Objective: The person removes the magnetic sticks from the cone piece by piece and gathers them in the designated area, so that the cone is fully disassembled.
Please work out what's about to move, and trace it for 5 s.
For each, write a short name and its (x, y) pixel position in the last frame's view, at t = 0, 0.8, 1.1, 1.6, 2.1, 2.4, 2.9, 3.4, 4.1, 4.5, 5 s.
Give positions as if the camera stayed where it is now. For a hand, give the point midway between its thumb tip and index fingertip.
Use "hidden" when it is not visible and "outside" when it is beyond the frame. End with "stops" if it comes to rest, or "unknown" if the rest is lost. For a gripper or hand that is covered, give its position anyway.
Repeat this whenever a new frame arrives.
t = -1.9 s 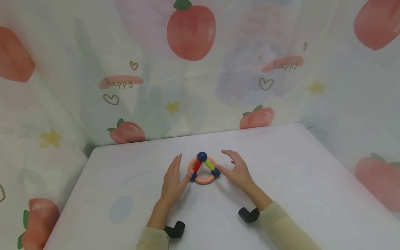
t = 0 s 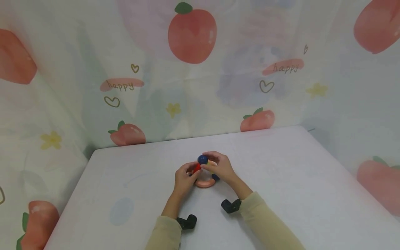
red magnetic stick: (197, 169) (196, 171) (195, 170) (193, 171) (191, 173) (190, 173) (189, 173) (189, 173) (189, 174) (189, 172) (192, 165)
lime green magnetic stick: (211, 166) (211, 166) (211, 166) (211, 166) (211, 166) (211, 166) (205, 178) (205, 178) (206, 178) (206, 179) (202, 180)
left hand: (207, 165) (206, 168) (204, 168) (203, 170) (201, 171) (199, 171) (197, 170) (205, 181) (219, 182) (218, 185) (211, 185)

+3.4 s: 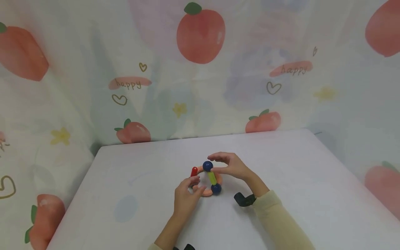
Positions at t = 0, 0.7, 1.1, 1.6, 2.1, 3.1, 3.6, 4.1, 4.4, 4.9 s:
red magnetic stick: (194, 172) (193, 174) (193, 171) (197, 165) (202, 162) stops
lime green magnetic stick: (212, 178) (212, 178) (212, 179) (208, 180) (202, 179) (197, 178) (192, 177) stops
left hand: (209, 181) (224, 183) (222, 185) (216, 185) (210, 182) (207, 178) (202, 175) (200, 174) (202, 167) (219, 173)

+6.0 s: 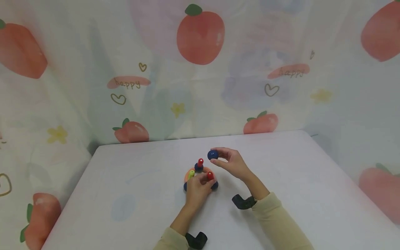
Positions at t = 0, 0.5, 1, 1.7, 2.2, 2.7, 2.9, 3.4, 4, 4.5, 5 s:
blue magnetic ball: (213, 155) (218, 154) (220, 155) (221, 156) (222, 159) stops
red magnetic stick: (211, 177) (211, 177) (211, 177) (211, 177) (211, 178) (209, 179) (208, 180) (206, 185) (206, 180) (213, 173) (227, 167)
left hand: (221, 176) (221, 177) (221, 176) (221, 177) (223, 181) (221, 184) (220, 185) (217, 190) stops
right hand: (219, 155) (223, 154) (225, 156) (225, 155) (228, 155) (227, 161) (222, 167) (214, 185) (212, 181) (218, 175) (231, 170)

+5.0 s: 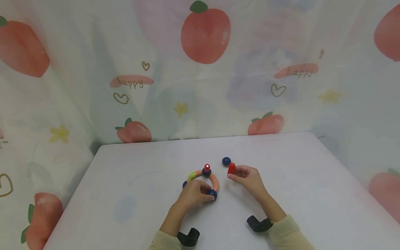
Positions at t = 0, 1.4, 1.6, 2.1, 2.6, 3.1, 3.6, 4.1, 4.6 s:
red magnetic stick: (207, 168) (207, 168) (207, 168) (209, 170) (209, 173) (210, 177) (210, 177) (208, 184) (206, 185)
red magnetic stick: (231, 169) (238, 178) stops
left hand: (220, 193) (221, 193) (220, 193) (219, 197) (214, 200) (208, 201) (210, 203) (201, 194) (215, 193)
right hand: (236, 172) (244, 181) (243, 181) (245, 174) (238, 174) (221, 178) (216, 178) (213, 185) (212, 187)

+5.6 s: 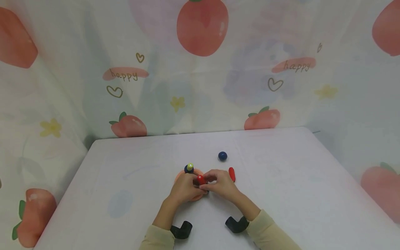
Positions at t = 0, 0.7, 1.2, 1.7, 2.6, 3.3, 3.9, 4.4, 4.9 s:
red magnetic stick: (201, 181) (203, 171) (213, 168) (229, 167) (242, 170) (240, 172) stops
right hand: (207, 182) (208, 174) (219, 171) (235, 168) (248, 174) stops

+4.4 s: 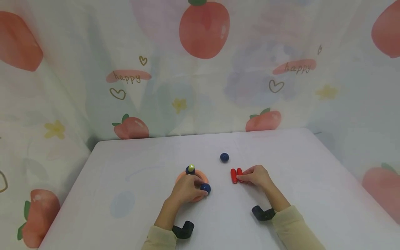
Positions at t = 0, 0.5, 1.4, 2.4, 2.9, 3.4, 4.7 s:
left hand: (212, 188) (213, 191) (207, 201) (202, 174) (204, 175) stops
right hand: (248, 176) (248, 176) (234, 171) (209, 174) (204, 176) stops

